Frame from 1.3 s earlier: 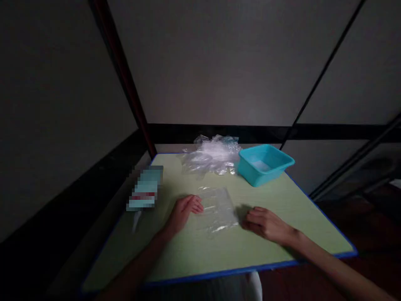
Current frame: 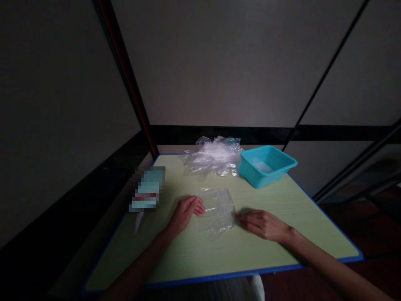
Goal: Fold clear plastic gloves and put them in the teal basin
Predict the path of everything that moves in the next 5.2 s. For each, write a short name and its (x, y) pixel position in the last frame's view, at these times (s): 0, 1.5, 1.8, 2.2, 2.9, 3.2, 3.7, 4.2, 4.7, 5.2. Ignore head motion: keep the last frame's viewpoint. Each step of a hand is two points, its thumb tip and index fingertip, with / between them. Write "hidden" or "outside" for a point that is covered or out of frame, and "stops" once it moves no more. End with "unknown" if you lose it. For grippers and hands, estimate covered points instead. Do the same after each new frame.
left hand: (201, 198)/(203, 205) (196, 198)/(197, 206) (197, 200)/(196, 207) (195, 197)/(195, 203) (197, 196)/(197, 202) (197, 197)/(197, 202) (195, 197)/(196, 203) (197, 200)/(199, 205) (213, 252)/(221, 216) unknown
right hand: (247, 226)/(242, 227) (240, 216)/(231, 211) (241, 216)/(231, 211) (242, 216)/(230, 212) (248, 228)/(237, 225) (244, 223)/(233, 219) (239, 214)/(231, 212) (241, 216)/(231, 213) (239, 216)/(230, 213) (238, 213)/(229, 209)

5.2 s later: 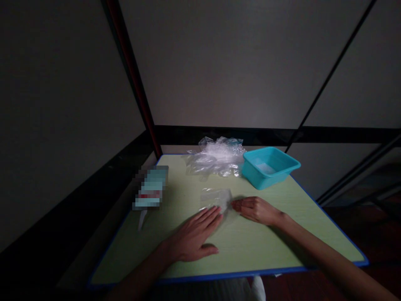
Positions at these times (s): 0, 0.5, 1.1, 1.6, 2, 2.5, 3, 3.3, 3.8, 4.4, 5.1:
clear plastic glove: (217, 207) (217, 204) (219, 201) (217, 198) (216, 199) (216, 199) (215, 199) (214, 199) (214, 199) (217, 199) (224, 199)
right hand: (240, 213)/(231, 210) (238, 209)/(234, 208) (237, 199)/(237, 205) (229, 192)/(235, 199) (230, 192)/(229, 189) (234, 191)/(230, 186) (218, 210)/(221, 188) (219, 209)/(222, 188) (219, 209)/(223, 188) (226, 199)/(231, 181) (225, 203)/(223, 187)

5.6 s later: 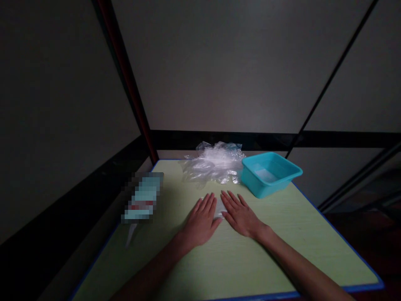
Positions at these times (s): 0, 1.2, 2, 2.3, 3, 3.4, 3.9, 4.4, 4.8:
clear plastic glove: (219, 208) (215, 211) (211, 217) (209, 214) stops
left hand: (222, 219)/(217, 200) (198, 223)/(204, 199) (188, 201)/(192, 188) (208, 235)/(221, 219) unknown
right hand: (223, 214)/(220, 197) (231, 199)/(226, 192) (235, 228)/(233, 226) (231, 201)/(228, 204) (221, 212)/(213, 202) (221, 212)/(213, 203) (221, 212)/(213, 203) (221, 209)/(214, 196) (221, 211)/(213, 201)

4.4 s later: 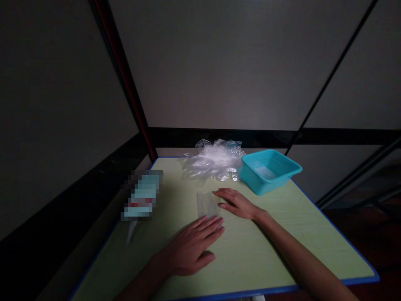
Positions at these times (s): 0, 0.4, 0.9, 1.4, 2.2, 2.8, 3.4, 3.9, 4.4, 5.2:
clear plastic glove: (209, 210) (209, 210) (209, 209) (209, 209) (210, 209) (208, 201) (209, 213) stops
right hand: (221, 207)/(214, 194) (221, 208)/(213, 199) (221, 209)/(213, 199) (220, 208)/(213, 197) (222, 207)/(212, 197) (206, 231)/(190, 216) (202, 213)/(191, 197) (201, 204)/(192, 193) (218, 202)/(207, 202) (221, 210)/(214, 211)

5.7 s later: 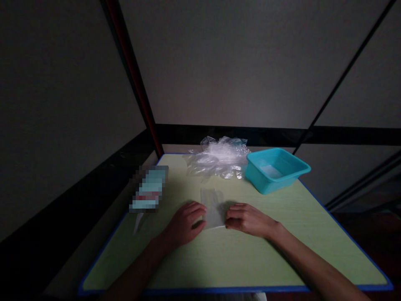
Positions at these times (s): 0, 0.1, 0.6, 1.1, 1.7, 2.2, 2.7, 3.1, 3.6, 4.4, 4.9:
clear plastic glove: (214, 208) (214, 208) (213, 207) (213, 202) (213, 202) (213, 196) (212, 197) (208, 198) (208, 199) stops
left hand: (203, 222)/(208, 218) (205, 224)/(208, 218) (205, 224)/(209, 219) (205, 221)/(211, 214) (204, 216)/(210, 218) (204, 198)/(202, 199) (205, 203)/(199, 192) (205, 203)/(201, 191) (204, 205)/(210, 192) (208, 212)/(212, 195) (210, 214)/(212, 196)
right hand: (226, 227)/(230, 227) (226, 226)/(229, 227) (226, 224)/(229, 227) (229, 218)/(225, 221) (223, 215)/(218, 215) (216, 194)/(221, 198) (223, 188)/(221, 183) (204, 221)/(207, 194) (206, 214)/(208, 191) (207, 213)/(209, 192) (208, 215)/(211, 193)

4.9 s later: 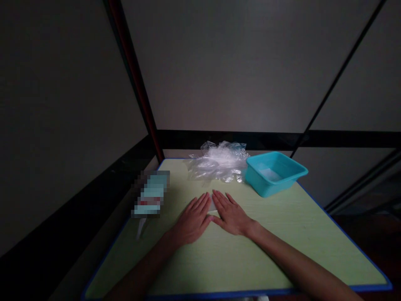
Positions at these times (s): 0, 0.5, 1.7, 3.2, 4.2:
left hand: (212, 218)/(214, 199) (207, 213)/(207, 193) (211, 223)/(209, 199) (201, 221)/(207, 206) (198, 220)/(205, 206)
right hand: (210, 219)/(212, 196) (220, 207)/(219, 188) (212, 217)/(211, 196) (212, 221)/(211, 197) unknown

